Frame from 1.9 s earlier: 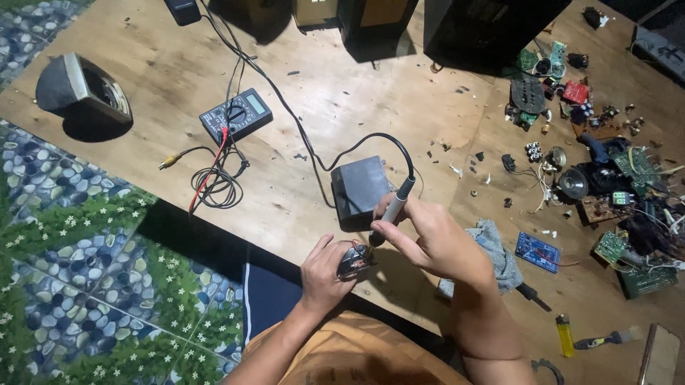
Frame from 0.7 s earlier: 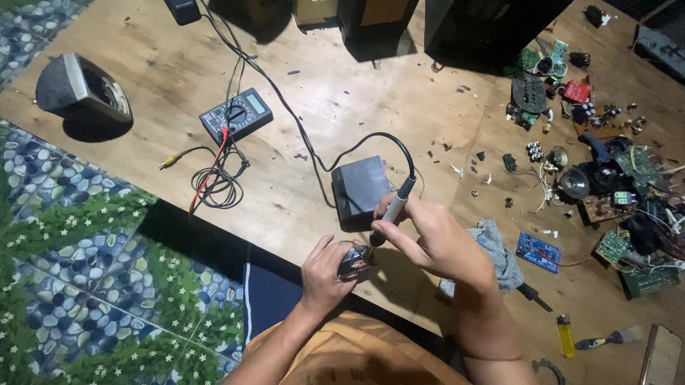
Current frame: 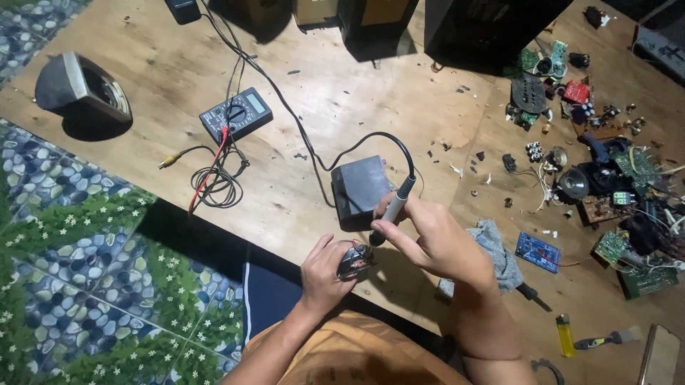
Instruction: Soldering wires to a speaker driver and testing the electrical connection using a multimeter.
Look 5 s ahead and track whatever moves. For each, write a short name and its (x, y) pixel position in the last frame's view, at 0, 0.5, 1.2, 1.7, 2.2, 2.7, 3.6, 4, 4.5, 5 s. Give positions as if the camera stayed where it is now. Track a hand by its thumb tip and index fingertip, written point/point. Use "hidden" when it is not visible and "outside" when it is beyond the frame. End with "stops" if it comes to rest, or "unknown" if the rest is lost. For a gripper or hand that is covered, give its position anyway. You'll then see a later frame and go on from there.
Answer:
soldering iron with grey handle: (392, 211) (392, 211) (392, 211) (392, 211) (393, 210) (392, 210) (397, 221) (392, 223) (390, 224) (386, 224)

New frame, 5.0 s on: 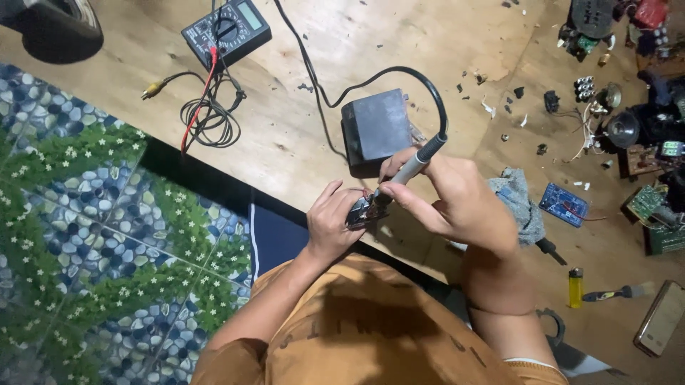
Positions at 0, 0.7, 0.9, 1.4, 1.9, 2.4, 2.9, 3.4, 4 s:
soldering iron with grey handle: (407, 172) (409, 171) (409, 169) (409, 169) (409, 168) (406, 167) (389, 181) (383, 193) (383, 191)
right hand: (391, 185)/(390, 168) (392, 186)/(393, 165) (392, 186)/(393, 165) (393, 186)/(392, 165) (393, 185)/(392, 165) (392, 183)/(394, 168) (381, 199)/(396, 189) (379, 209)/(384, 200) (374, 208)/(382, 199)

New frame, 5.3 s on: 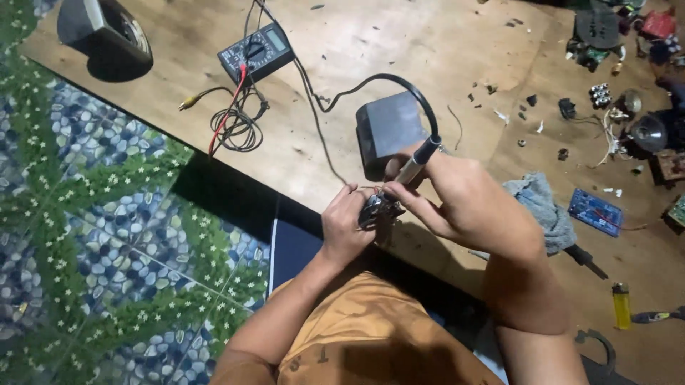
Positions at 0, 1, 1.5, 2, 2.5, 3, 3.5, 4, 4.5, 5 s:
soldering iron with grey handle: (408, 171) (406, 168) (405, 168) (427, 159) (415, 162) (410, 163) (367, 139) outside (337, 19) (341, 27)
left hand: (378, 207)/(378, 192) (380, 210)/(374, 192) (380, 208)/(373, 192) (387, 212)/(374, 190) (385, 211)/(373, 193) (383, 212)/(371, 193) (372, 211)/(369, 185) (381, 217)/(365, 197) (379, 218)/(365, 199) (385, 221)/(370, 196)
right hand: (396, 188)/(394, 166) (393, 185)/(393, 158) (392, 185)/(391, 160) (405, 176)/(407, 149) (400, 179)/(401, 148) (394, 180)/(395, 153) (367, 175)/(362, 158) outside (355, 27)/(349, 18) (375, 124)/(361, 90)

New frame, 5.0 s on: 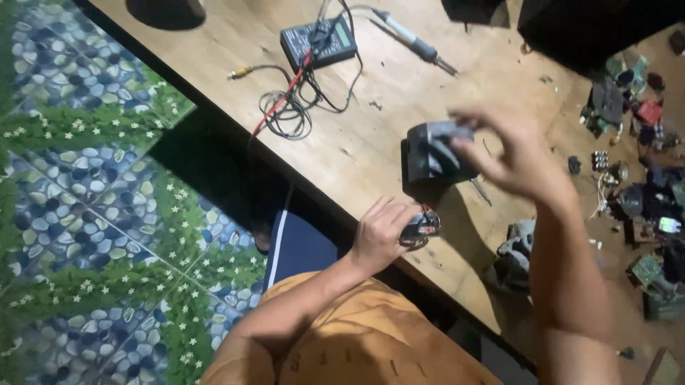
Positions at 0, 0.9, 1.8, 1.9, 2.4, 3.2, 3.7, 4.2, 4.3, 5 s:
small round speaker driver: (421, 227) (437, 235) (458, 219) (458, 219) (458, 219) (458, 219) (458, 219) (458, 219) (458, 219) (455, 227)
red multimeter probe with lead: hidden hidden (252, 182) (252, 192) (282, 303) (343, 296) (346, 286) (347, 281) (353, 284) (381, 292)
black multimeter probe with lead: hidden hidden hidden hidden (290, 298) (331, 246) (325, 232) (333, 248) (337, 252) (375, 260)
left hand: (427, 235)/(422, 210) (429, 261)/(427, 205) (255, 159)/(265, 185) (245, 156)/(255, 188) (264, 122)/(288, 146) (348, 242)/(345, 276) (332, 223)/(342, 253) (332, 223)/(345, 252) (335, 220)/(348, 250) (367, 229)/(384, 261)
right hand: (455, 144)/(452, 110) (458, 233)/(464, 222) (462, 256)/(467, 244) (411, 265)/(411, 248) (298, 266)/(310, 304) (352, 88)/(353, 79) (312, 49)/(320, 50) (315, 51)/(324, 43) (319, 62)/(326, 34) (448, 242)/(481, 206)

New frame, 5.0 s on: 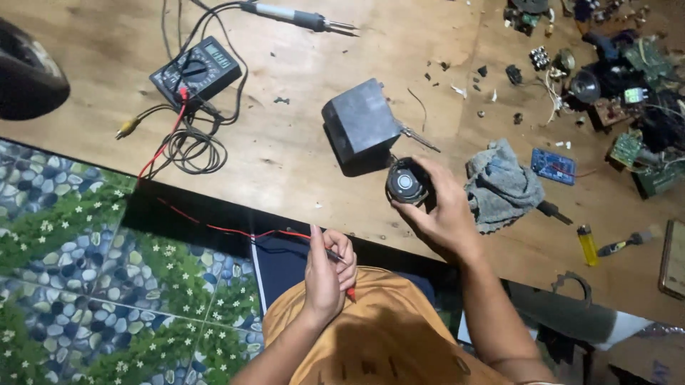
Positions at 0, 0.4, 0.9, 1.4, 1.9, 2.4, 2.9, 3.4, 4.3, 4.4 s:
small round speaker driver: (408, 182) (408, 184) (415, 187) (414, 187) (415, 188) (394, 185) (385, 181) stops
red multimeter probe with lead: (347, 282) (345, 280) (342, 276) (337, 276) (339, 277) (342, 278) (358, 271) (405, 247) (386, 264) (386, 264)
black multimeter probe with lead: (331, 253) (327, 252) (326, 250) (323, 250) (325, 252) (329, 254) (339, 250) (332, 257) (345, 270) (345, 260)
left hand: (312, 226)/(340, 251) (303, 222)/(333, 250) (304, 220)/(332, 247) (301, 221)/(329, 248) (305, 222)/(331, 249) (308, 223)/(335, 250) (322, 219)/(350, 244) (352, 245)/(369, 222) (353, 254)/(389, 214) (354, 253)/(381, 208)
right hand: (397, 206)/(416, 158) (400, 200)/(426, 153) (419, 198)/(423, 176) (428, 162)/(428, 188) (428, 178)/(426, 173) (405, 198)/(400, 162) (376, 272)/(366, 245) (411, 241)/(408, 235) (379, 254)/(390, 237) (376, 255)/(390, 233)

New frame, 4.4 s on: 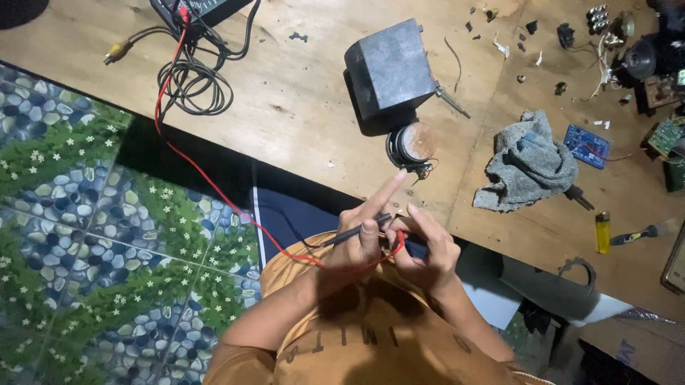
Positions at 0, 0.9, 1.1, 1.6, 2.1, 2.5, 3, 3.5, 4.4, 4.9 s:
small round speaker driver: (412, 145) (412, 145) (412, 145) (412, 145) (411, 147) (411, 152) (384, 145) (372, 129) (385, 113) (386, 157)
red multimeter probe with lead: (400, 237) (402, 234) (402, 220) (453, 176) (430, 157) (432, 135) (418, 118) (451, 108) (400, 137) (419, 126)
black multimeter probe with lead: (360, 230) (365, 238) (359, 229) (375, 197) (371, 197) (372, 204) (354, 190) (352, 179) (331, 174) (347, 185)
small dark grey speaker housing: (390, 71) (390, 71) (390, 71) (390, 71) (390, 71) (390, 71) (386, 72) (366, 46) stops
left hand: (372, 226)/(406, 177) (381, 217)/(379, 219) (379, 205)/(376, 228) (376, 179)/(385, 201) (374, 179)/(381, 205) (369, 191)/(382, 212) (349, 172)/(367, 195) (355, 150)/(372, 173) (320, 152)/(345, 174) (344, 173)/(362, 188)
right hand: (390, 226)/(410, 205) (395, 222)/(392, 220) (402, 218)/(400, 210) (455, 174)/(442, 152) (402, 170)/(422, 122) (416, 150)/(416, 139) (404, 139)/(412, 116) (443, 103)/(438, 89) (391, 145)/(391, 136) (408, 129)/(399, 126)

